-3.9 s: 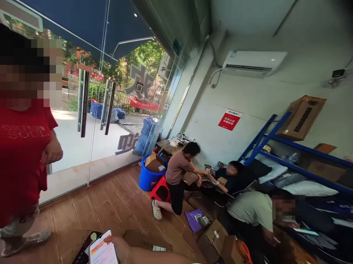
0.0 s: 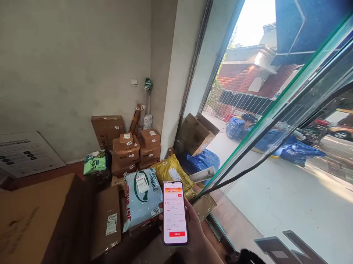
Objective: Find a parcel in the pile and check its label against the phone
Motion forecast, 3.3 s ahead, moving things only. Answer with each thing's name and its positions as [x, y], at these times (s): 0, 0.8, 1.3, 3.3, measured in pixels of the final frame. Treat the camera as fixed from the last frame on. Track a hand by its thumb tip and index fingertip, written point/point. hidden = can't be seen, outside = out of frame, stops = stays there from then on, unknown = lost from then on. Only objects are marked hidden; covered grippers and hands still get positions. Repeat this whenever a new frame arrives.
smartphone: [175, 213] [187, 212] [204, 235] [197, 224]
right hand: [182, 196]/[165, 198] [194, 200]/[183, 201] [199, 220]/[197, 228] [193, 218]/[192, 217]

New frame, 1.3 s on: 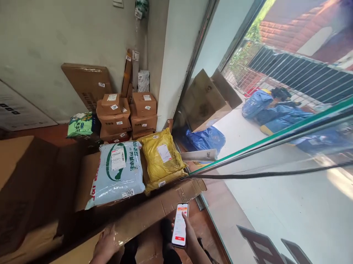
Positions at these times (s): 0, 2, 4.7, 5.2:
smartphone: [180, 224] [178, 204] hidden [116, 188]
left hand: [114, 245]/[114, 225] [93, 245]/[92, 241] unknown
right hand: [179, 208]/[175, 215] [175, 199]/[175, 196] unknown

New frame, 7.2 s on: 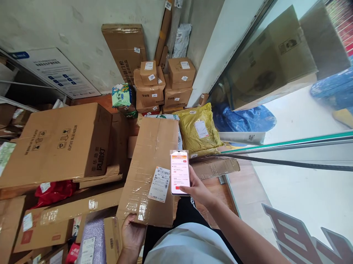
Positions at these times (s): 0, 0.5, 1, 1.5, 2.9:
left hand: [136, 214]/[136, 200] [136, 215]/[136, 204] [136, 215]/[137, 198] [136, 214]/[137, 199] [136, 213]/[135, 208]

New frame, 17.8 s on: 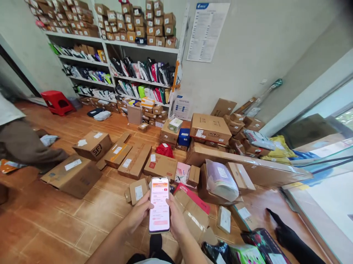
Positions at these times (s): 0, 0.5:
smartphone: [159, 205] [156, 176]
left hand: [153, 207]/[158, 187] [151, 176]/[156, 165]
right hand: [164, 199]/[161, 193] [160, 174]/[158, 169]

